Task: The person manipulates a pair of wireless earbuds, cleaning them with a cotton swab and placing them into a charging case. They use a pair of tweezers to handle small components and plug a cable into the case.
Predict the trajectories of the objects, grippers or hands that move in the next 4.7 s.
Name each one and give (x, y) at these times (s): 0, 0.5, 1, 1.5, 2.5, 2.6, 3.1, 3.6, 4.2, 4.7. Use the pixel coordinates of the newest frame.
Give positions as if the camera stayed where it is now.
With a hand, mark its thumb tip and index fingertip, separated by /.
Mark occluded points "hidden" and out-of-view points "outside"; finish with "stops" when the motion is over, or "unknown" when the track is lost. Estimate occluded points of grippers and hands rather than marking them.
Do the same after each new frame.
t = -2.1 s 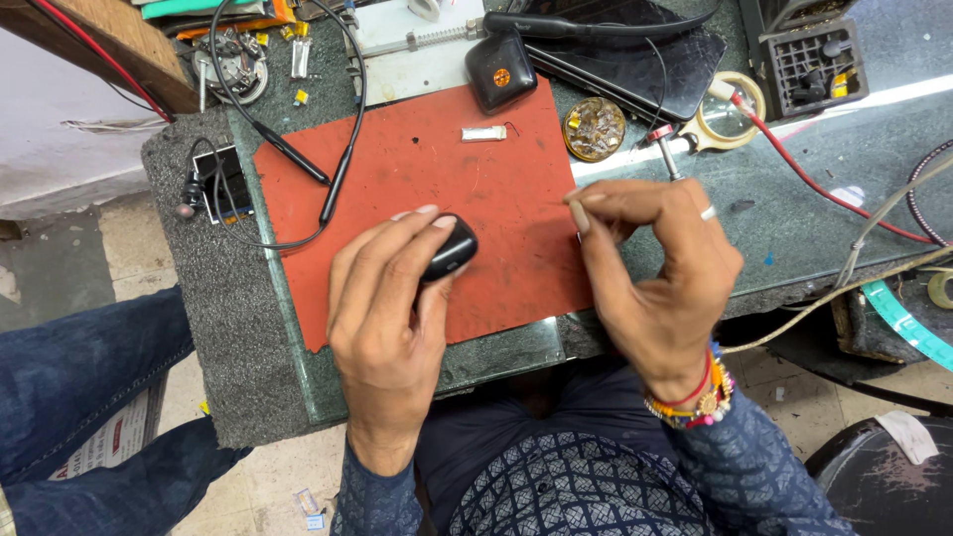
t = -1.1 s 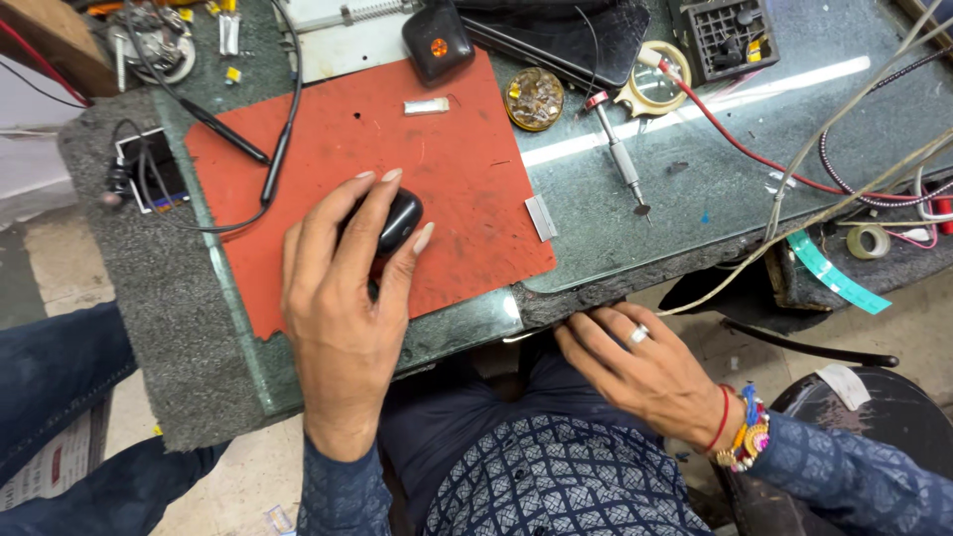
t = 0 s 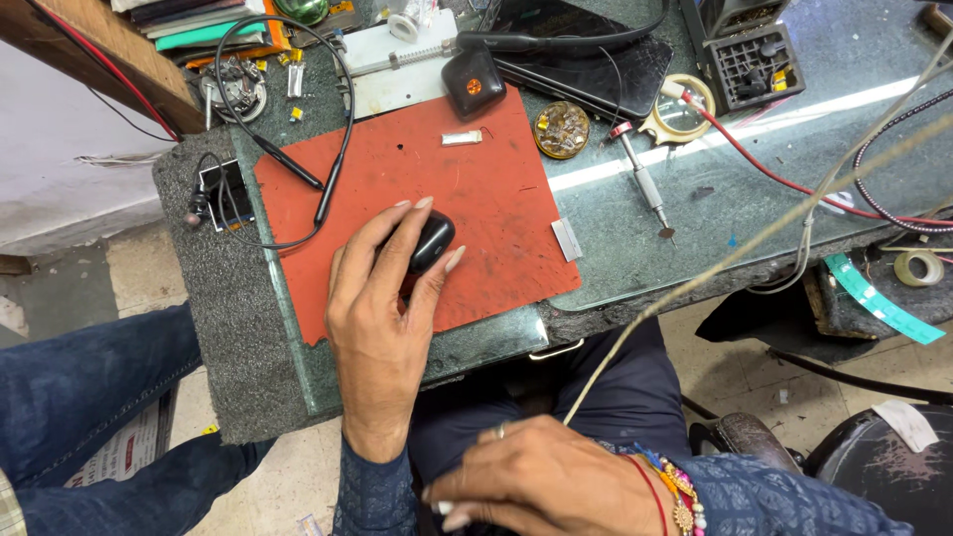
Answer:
plain black earbud charging case: (427, 241) (432, 243) (433, 247) (436, 247) (426, 224) (425, 224) (426, 221) (430, 229) (418, 246) (417, 231)
beige charging cable with white plug: (447, 509) (456, 263) (449, 260) (450, 261) (467, 248) (465, 250) (454, 250) (456, 259) (449, 272) (449, 267)
left hand: (455, 257)/(422, 204) (451, 273)/(425, 203) (452, 278)/(426, 206) (451, 278)/(427, 208) (444, 269)/(385, 185) (436, 266)/(376, 183) (430, 260)/(401, 192) (428, 263)/(408, 198) (378, 245)/(381, 207) (363, 244)/(376, 202)
right hand: (466, 510)/(437, 484) (472, 279)/(470, 255) (460, 280)/(465, 263) (459, 275)/(465, 264) (478, 259)/(478, 241) (475, 260)/(476, 239) (474, 264)/(472, 252) (479, 268)/(475, 261) (467, 277)/(473, 268) (466, 274)/(474, 265)

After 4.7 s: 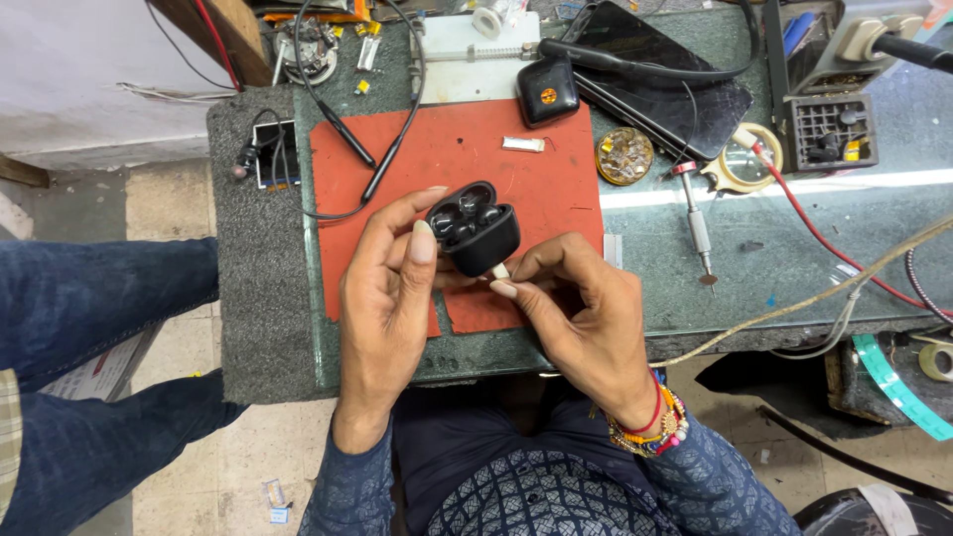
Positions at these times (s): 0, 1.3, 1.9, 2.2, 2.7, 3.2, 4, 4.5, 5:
plain black earbud charging case: (475, 231) (492, 222) (488, 229) (484, 240) (476, 239) (478, 238) (486, 228) (478, 228) (473, 269)
beige charging cable with white plug: (500, 272) (522, 261) (511, 266) (504, 277) (499, 277) (499, 276) (514, 264) (534, 269) (735, 363)
left hand: (422, 235)/(437, 194) (492, 269)/(476, 185) (491, 278)/(472, 191) (452, 242)/(460, 195) (427, 221)/(448, 188) (436, 226)/(459, 193) (497, 274)/(467, 190) (497, 271)/(495, 194) (509, 298)/(444, 241)
right hand: (511, 282)/(522, 274) (533, 275)/(540, 249) (522, 277)/(542, 228) (511, 287)/(534, 241) (507, 284)/(533, 249) (507, 286)/(534, 250) (517, 280)/(538, 243) (539, 275)/(532, 248) (578, 216)/(577, 190)

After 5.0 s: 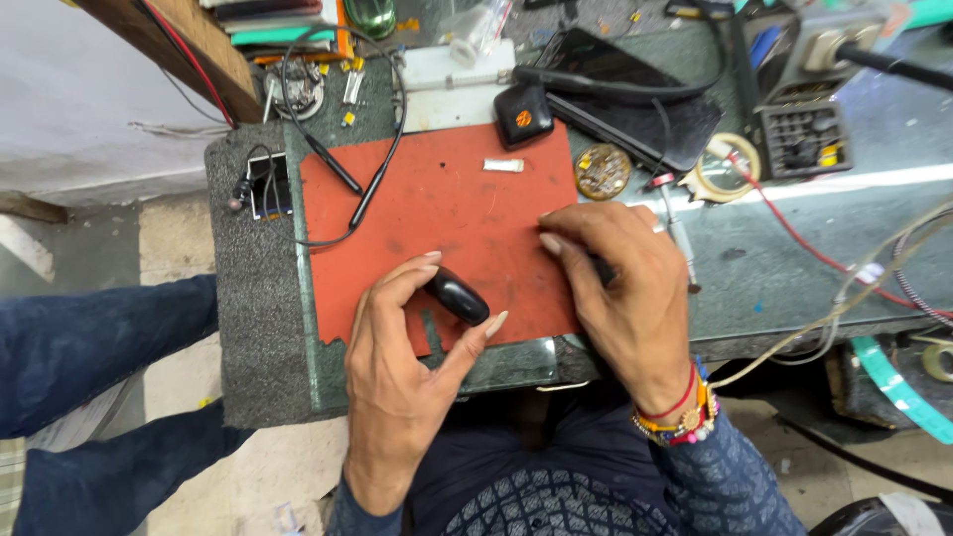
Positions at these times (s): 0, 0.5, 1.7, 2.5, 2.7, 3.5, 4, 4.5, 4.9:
beige charging cable with white plug: (715, 383) (609, 239) stops
left hand: (492, 322)/(424, 271) (498, 315)/(424, 287) (493, 321)/(422, 295) (492, 326)/(423, 301) stops
right hand: (556, 240)/(552, 215) (573, 224)/(568, 209) (513, 339)/(519, 323) (501, 346)/(508, 327) (496, 344)/(507, 326) (503, 341)/(513, 330) (497, 342)/(513, 327) (491, 341)/(506, 333) (499, 340)/(512, 337)

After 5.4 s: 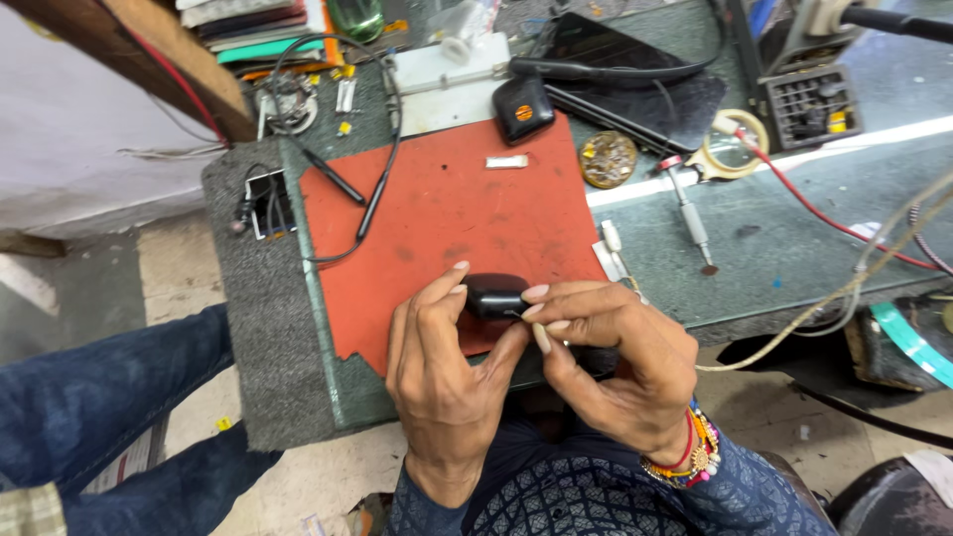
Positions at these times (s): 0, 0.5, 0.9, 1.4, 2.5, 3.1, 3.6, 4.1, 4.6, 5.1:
plain black earbud charging case: (496, 296) (531, 286) (538, 291) stops
thin metal pin: (515, 314) (548, 303) (556, 307) (562, 303) (558, 314) (559, 310) (561, 309) (558, 308) (569, 303) (571, 306)
left hand: (525, 317)/(465, 296) (554, 309)/(502, 280) (540, 311)/(513, 274) (537, 313)/(511, 279) (529, 322)/(522, 276) (528, 315)/(519, 280) (524, 316)/(519, 280) (533, 315)/(520, 279) stops
right hand: (542, 329)/(564, 331) (570, 323)/(588, 316) (584, 316)/(597, 313) (591, 307)/(611, 300) (581, 323)/(581, 315) (584, 319)/(597, 310) (584, 323)/(601, 314) (591, 315)/(608, 313) (593, 311)/(616, 304) (592, 314)/(611, 309)

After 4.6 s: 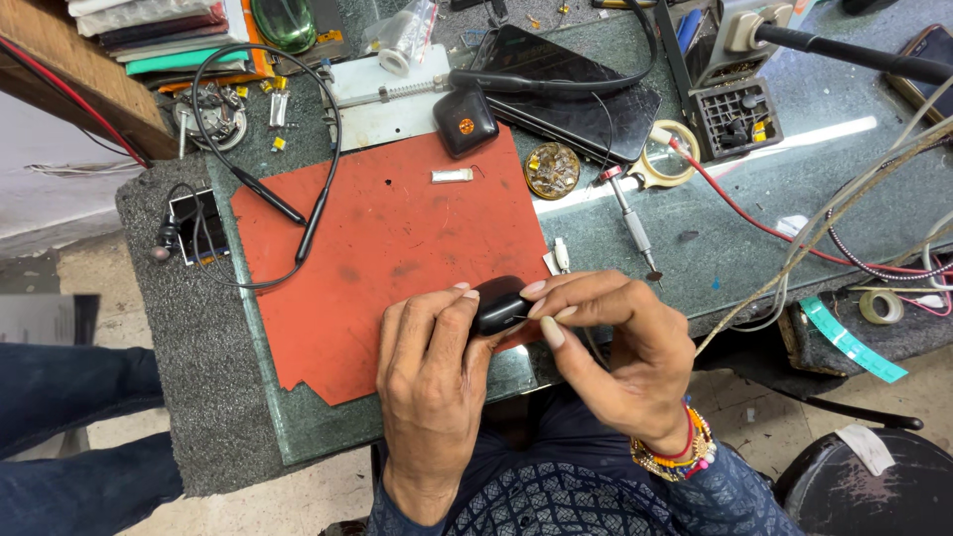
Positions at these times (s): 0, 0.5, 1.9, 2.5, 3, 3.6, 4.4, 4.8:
right hand: (550, 324)/(572, 317) (549, 328)/(567, 323) (545, 333)/(562, 332) (552, 325)/(571, 321) (549, 325)/(571, 319) (540, 328)/(556, 327) stops

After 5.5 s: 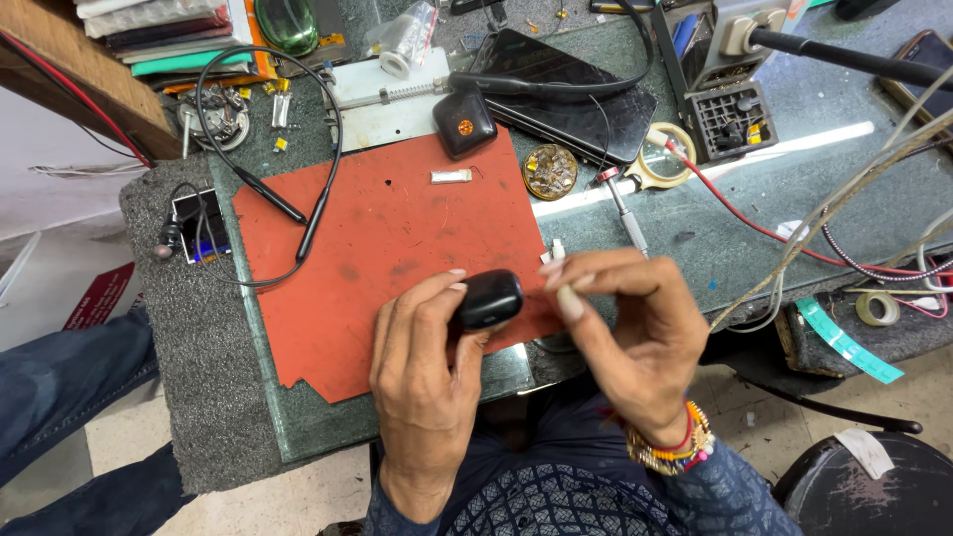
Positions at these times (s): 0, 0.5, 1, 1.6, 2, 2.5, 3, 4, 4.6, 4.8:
plain black earbud charging case: (487, 299) (399, 302) (414, 322) (390, 327) (403, 331) (419, 331) (434, 296) (447, 284) (456, 269) (458, 265)
beige charging cable with white plug: (558, 252) (558, 252) (548, 248) (469, 320) (458, 320) (468, 314) (469, 301) (480, 290) (488, 280) (488, 279)
left hand: (479, 318)/(461, 287) (413, 310)/(395, 273) (413, 347)/(443, 300) (360, 332)/(379, 267) (389, 336)/(401, 277) (423, 330)/(416, 266) (418, 300)/(409, 250) (419, 291)/(434, 240) (436, 305)/(419, 230) (453, 306)/(443, 238)
right hand: (563, 298)/(582, 288) (551, 238)/(551, 214) (549, 285)/(569, 277) (487, 350)/(472, 335) (473, 348)/(464, 331) (483, 337)/(474, 324) (479, 336)/(465, 318) (485, 323)/(479, 315) (491, 314)/(483, 306) (489, 313)/(482, 304)

